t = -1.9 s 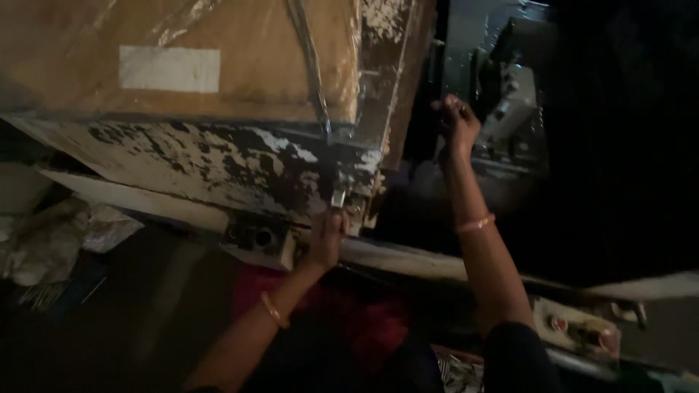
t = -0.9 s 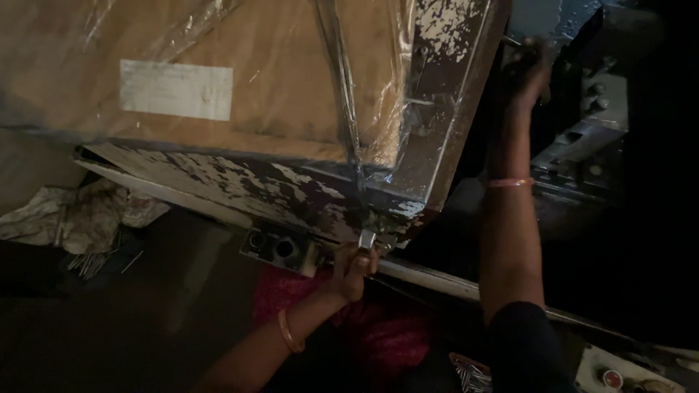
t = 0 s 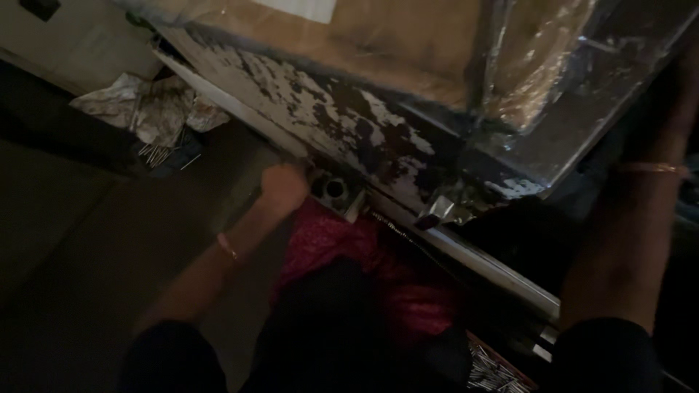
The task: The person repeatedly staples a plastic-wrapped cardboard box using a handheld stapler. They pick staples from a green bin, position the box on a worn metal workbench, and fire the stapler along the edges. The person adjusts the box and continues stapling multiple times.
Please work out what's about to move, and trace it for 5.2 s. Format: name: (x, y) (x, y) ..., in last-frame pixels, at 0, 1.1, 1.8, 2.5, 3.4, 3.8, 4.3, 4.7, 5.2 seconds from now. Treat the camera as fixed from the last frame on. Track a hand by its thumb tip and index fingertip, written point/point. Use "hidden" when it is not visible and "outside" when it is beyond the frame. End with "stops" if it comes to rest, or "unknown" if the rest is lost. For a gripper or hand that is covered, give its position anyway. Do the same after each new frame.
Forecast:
sliding machine door covered with plastic-wrapped cardboard: (300, 22) (300, 22) outside (414, 121) (629, 158) (625, 151) stops
left hand: (306, 175)/(301, 172) (294, 180)/(287, 171) (430, 229)/(401, 172) (552, 332)/(547, 252) outside (587, 170)/(620, 112) (519, 72)/outside (523, 75)/outside (523, 79)/outside
right hand: outside outside/(640, 4) (588, 168)/(605, 152) outside/(663, 383) outside outside outside outside outside

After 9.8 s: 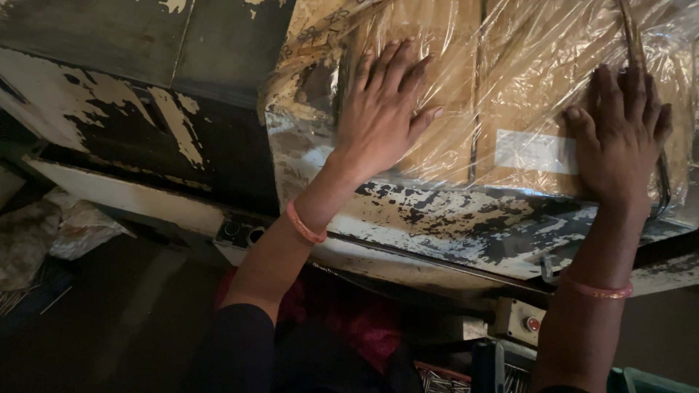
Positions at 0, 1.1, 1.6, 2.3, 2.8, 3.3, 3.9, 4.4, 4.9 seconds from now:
sliding machine door covered with plastic-wrapped cardboard: (498, 148) (498, 148) (498, 148) (404, 202) (410, 188) (399, 138) (266, 52) (262, 66) (247, 69)
thin metal pin: hidden hidden hidden hidden (559, 392) (560, 309) (479, 155) hidden hidden

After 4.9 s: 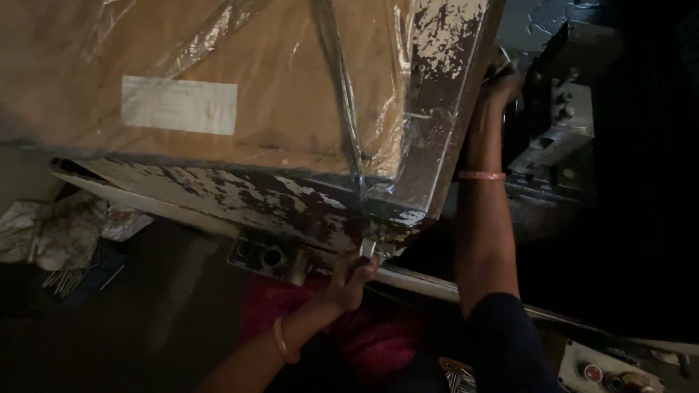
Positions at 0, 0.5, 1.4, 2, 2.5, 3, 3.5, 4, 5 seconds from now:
sliding machine door covered with plastic-wrapped cardboard: (175, 107) (170, 111) (175, 116) (172, 100) (172, 100) (172, 100) (211, 103) (292, 159) (487, 168)
left hand: (372, 267)/(369, 276) (368, 270)/(367, 277) (364, 277)/(365, 266) (264, 242)/(261, 244) (240, 241)/(243, 260) (241, 255)/(240, 242) (385, 277)/(364, 233) (409, 265)/(372, 212) (621, 375)/(663, 313)
right hand: (517, 43)/(507, 47) (501, 51)/(492, 61) (494, 47)/(490, 49) (478, 56)/(474, 62) (492, 48)/(485, 55) (490, 45)/(487, 52) (477, 128)/(484, 126) (578, 338)/(594, 325) outside

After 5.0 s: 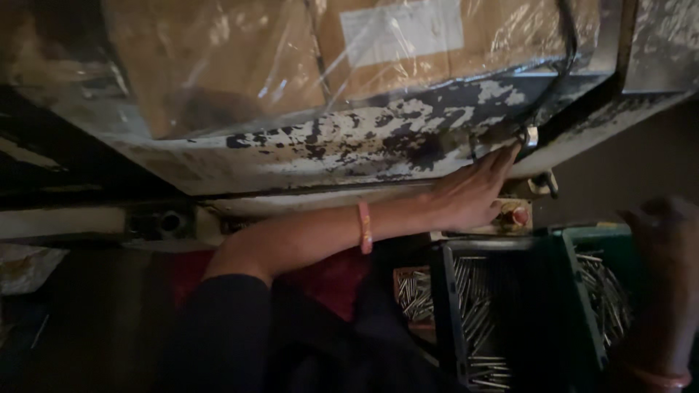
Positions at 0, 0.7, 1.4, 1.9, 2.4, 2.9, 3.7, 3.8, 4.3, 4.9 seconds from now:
sliding machine door covered with plastic-wrapped cardboard: (360, 55) (363, 35) stops
left hand: (499, 200)/(516, 141) (292, 20)/outside (298, 20)/outside (297, 20)/outside (294, 17)/outside (292, 19)/outside (293, 21)/outside (293, 21)/outside (293, 22)/outside (290, 20)/outside
right hand: (621, 213)/(647, 214) outside outside outside outside outside outside outside outside outside

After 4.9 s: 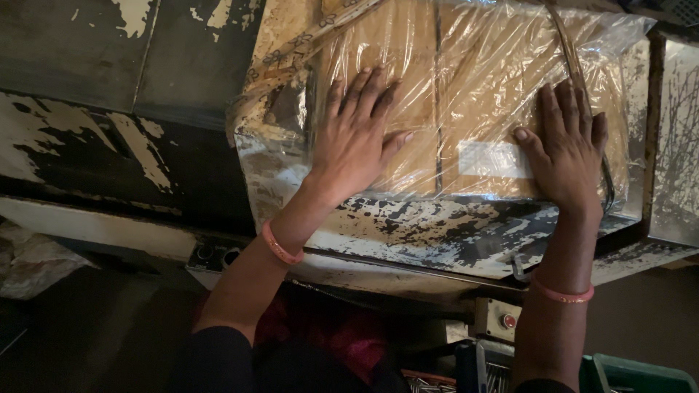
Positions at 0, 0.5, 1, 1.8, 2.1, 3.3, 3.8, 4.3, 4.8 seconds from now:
sliding machine door covered with plastic-wrapped cardboard: (462, 158) (462, 158) (462, 158) (462, 158) (462, 158) (462, 158) (385, 211) (388, 202) (357, 169)
thin metal pin: hidden hidden hidden hidden hidden hidden hidden (525, 389) (498, 343)
right hand: (521, 129)/(548, 85) (522, 129)/(549, 86) (522, 130)/(550, 86) (525, 131)/(551, 87) (524, 131)/(554, 88) (529, 299)/(536, 291) (485, 392)/outside (517, 388)/(519, 385) (499, 361)/(495, 338)

